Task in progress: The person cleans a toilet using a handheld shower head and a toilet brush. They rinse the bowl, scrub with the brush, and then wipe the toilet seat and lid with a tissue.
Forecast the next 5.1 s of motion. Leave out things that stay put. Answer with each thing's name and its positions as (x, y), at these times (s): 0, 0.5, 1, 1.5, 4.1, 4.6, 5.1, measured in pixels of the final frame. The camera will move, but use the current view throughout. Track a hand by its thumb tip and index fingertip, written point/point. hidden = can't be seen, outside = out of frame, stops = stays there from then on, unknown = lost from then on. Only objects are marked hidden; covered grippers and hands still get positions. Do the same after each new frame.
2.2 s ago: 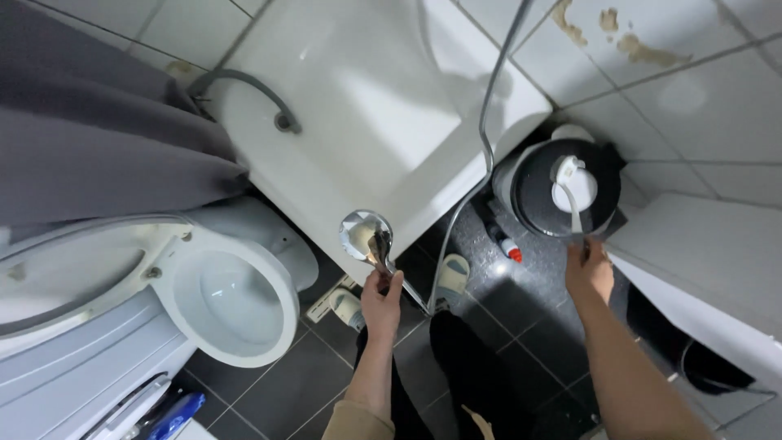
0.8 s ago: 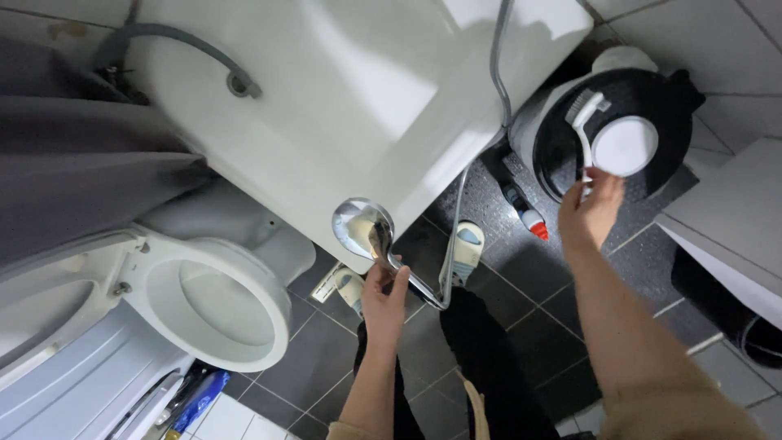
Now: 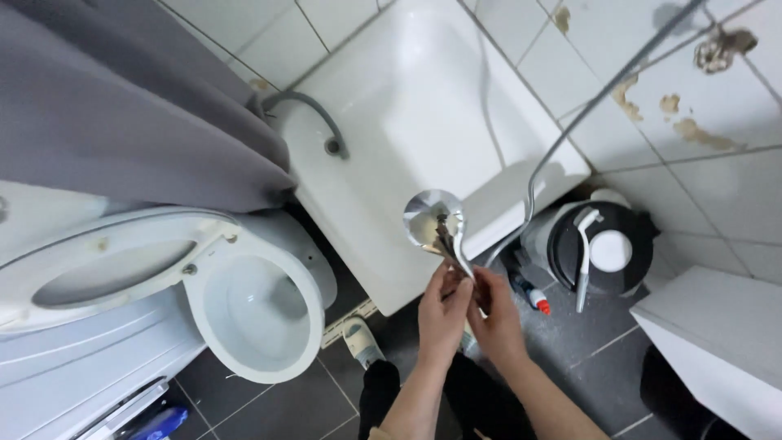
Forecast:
chrome handheld shower head: (442, 232) outside outside outside hidden hidden hidden
left hand: (466, 282)/(455, 262) (340, 332)/(350, 320) (306, 345)/(311, 330) (312, 349)/(319, 333) outside/(117, 430) outside outside
right hand: (468, 297)/(475, 271) (612, 122)/(655, 70) outside outside (609, 430)/(608, 413) outside outside

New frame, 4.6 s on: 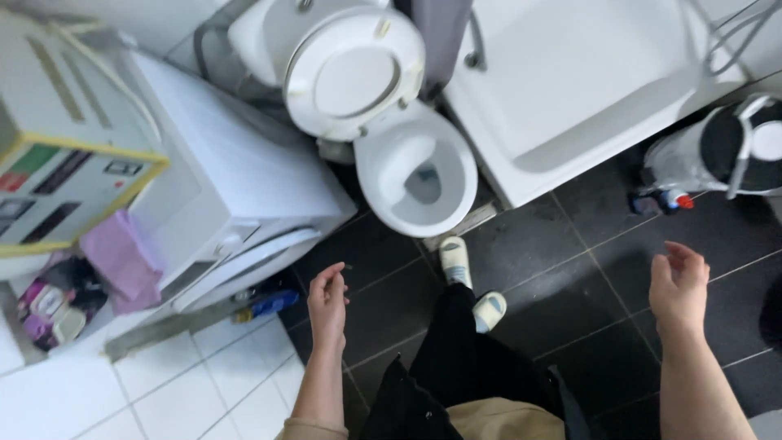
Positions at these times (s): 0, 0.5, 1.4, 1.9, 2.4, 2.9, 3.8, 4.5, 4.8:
black and purple wet wipes pack: (61, 303) (61, 303) (70, 302) (69, 298) (72, 296) (77, 300) (33, 303) (61, 304) (61, 304)
white wet wipe: hidden hidden hidden (63, 304) (73, 305) (80, 303) (12, 323) outside outside
left hand: (337, 275)/(344, 266) (258, 288)/(263, 275) (73, 305)/(53, 308) (66, 304)/(65, 310) (68, 314)/(69, 301) (75, 311)/(76, 308) (9, 334)/outside outside outside
right hand: (660, 256)/(670, 246) (521, 261)/(529, 248) (426, 260)/(433, 250) (429, 273)/(433, 263) (424, 276)/(429, 266) (427, 280)/(430, 270) (434, 283)/(438, 273) stops

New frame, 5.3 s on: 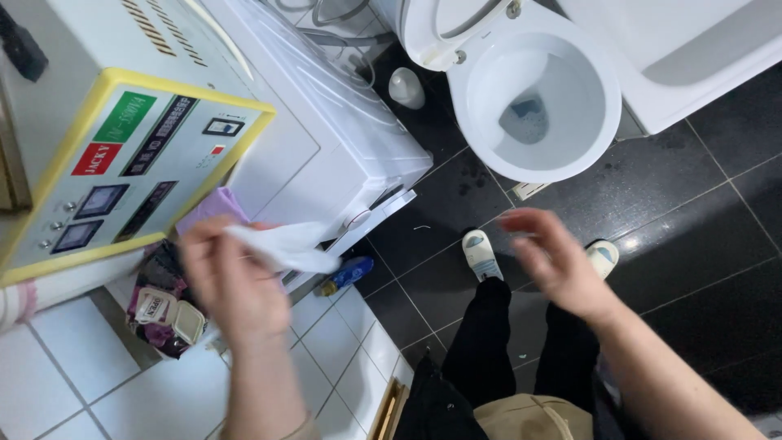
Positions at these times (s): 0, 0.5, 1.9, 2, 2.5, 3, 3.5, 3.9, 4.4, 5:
white wet wipe: (283, 246) (481, 186) outside outside outside outside outside outside outside outside
white toilet seat with lid: (450, 20) (450, 20) outside outside outside outside outside outside stops
left hand: (230, 232)/(216, 232) (430, 171)/(425, 166) outside outside outside outside outside outside outside outside
right hand: (518, 243)/(509, 212) (487, 216)/(490, 192) outside outside outside outside outside outside outside outside

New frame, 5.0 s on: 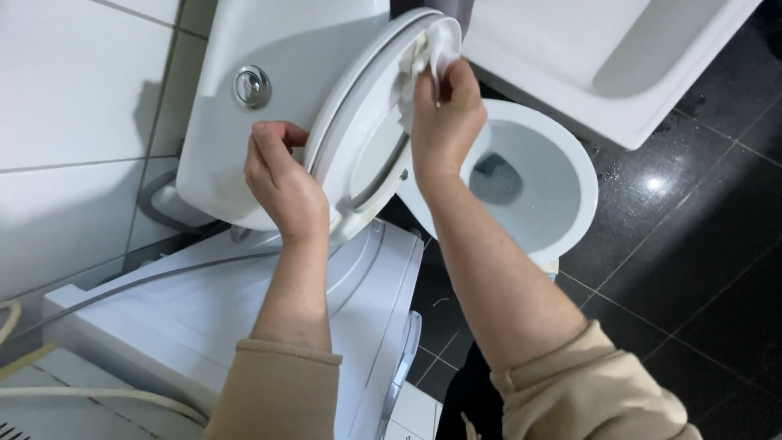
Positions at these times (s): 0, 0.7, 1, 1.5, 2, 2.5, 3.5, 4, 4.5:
white wet wipe: (433, 54) (437, 53) (411, 84) (383, 123) (442, 81) (448, 58) (435, 74) (431, 119) (440, 97)
left hand: (258, 129)/(302, 145) (259, 128)/(306, 142) (260, 127)/(302, 143) (263, 127)/(301, 145) (254, 135)/(299, 151) (252, 144)/(302, 157) (249, 147)/(297, 158) (246, 152)/(299, 163) (249, 151)/(292, 159)
right hand: (431, 77)/(444, 101) (427, 76)/(437, 93) (397, 111)/(400, 106) (369, 159)/(371, 130) (435, 109)/(434, 95) (436, 87)/(434, 67) (418, 121)/(425, 87) (434, 130)/(437, 112) (438, 111)/(434, 106)

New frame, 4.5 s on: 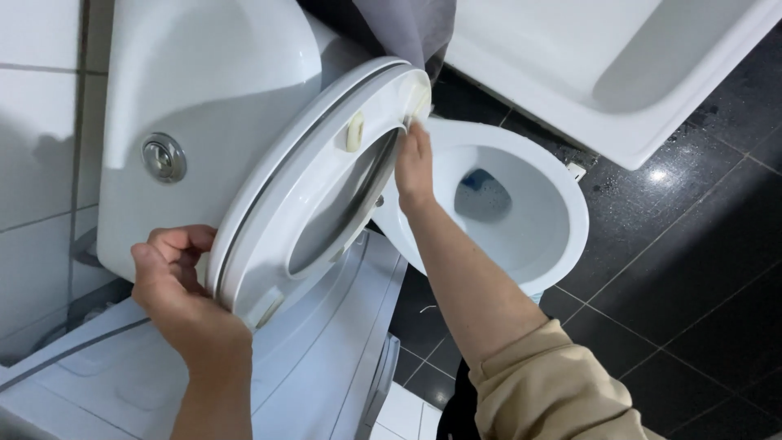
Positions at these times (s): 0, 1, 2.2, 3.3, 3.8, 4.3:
white wet wipe: (414, 120) (389, 181) (380, 192) (370, 211) (372, 206) hidden
white toilet seat with lid: (328, 193) (328, 195) (329, 190) (324, 204) (320, 213) (315, 221)
left hand: (140, 251)/(212, 237) (153, 256)/(215, 243) (148, 241)/(214, 233) stops
right hand: (410, 138)/(409, 127) (397, 176)/(381, 183) (378, 202)/(383, 221) (374, 213)/(374, 212) (377, 227)/(366, 224) (383, 231)/(366, 216)

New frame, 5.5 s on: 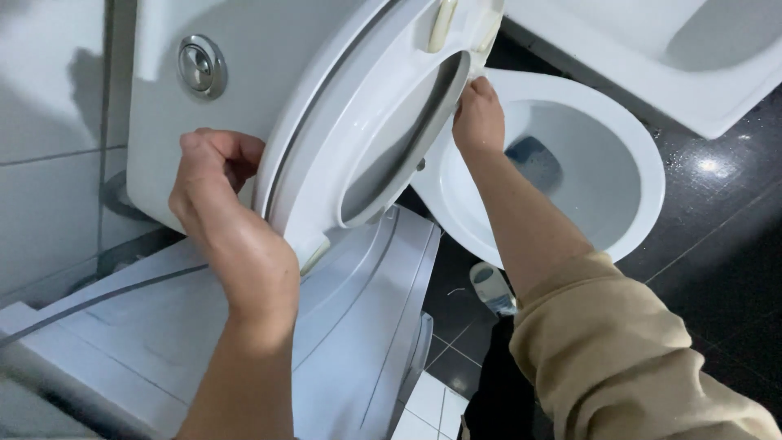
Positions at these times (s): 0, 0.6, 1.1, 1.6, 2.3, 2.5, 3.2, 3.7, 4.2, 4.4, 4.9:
white wet wipe: (472, 78) (421, 166) (454, 225) (363, 224) (349, 226) (347, 217) (336, 189) (322, 207) (429, 58) (423, 61) (426, 240)
white toilet seat with lid: (385, 128) (366, 129) (368, 148) (371, 153) (372, 146) (371, 138) (363, 125) (362, 136) (340, 159) (343, 149) (387, 131)
left hand: (191, 149)/(267, 165) (198, 153)/(259, 174) (161, 157)/(263, 159) (168, 146)/(263, 158) (177, 135)/(261, 151) (189, 146)/(261, 157) (206, 150)/(258, 159) (207, 145)/(258, 153) (195, 157)/(250, 169) (195, 152)/(246, 168) (194, 133)/(244, 150)
right hand: (468, 106)/(462, 113) (436, 186)/(422, 175) (468, 244)/(455, 238) (355, 224)/(362, 241) (345, 232)/(349, 239) (340, 226)/(347, 235) (333, 200)/(342, 228) (332, 208)/(326, 225) (429, 76)/(425, 79) (423, 79)/(422, 93) (434, 255)/(433, 245)

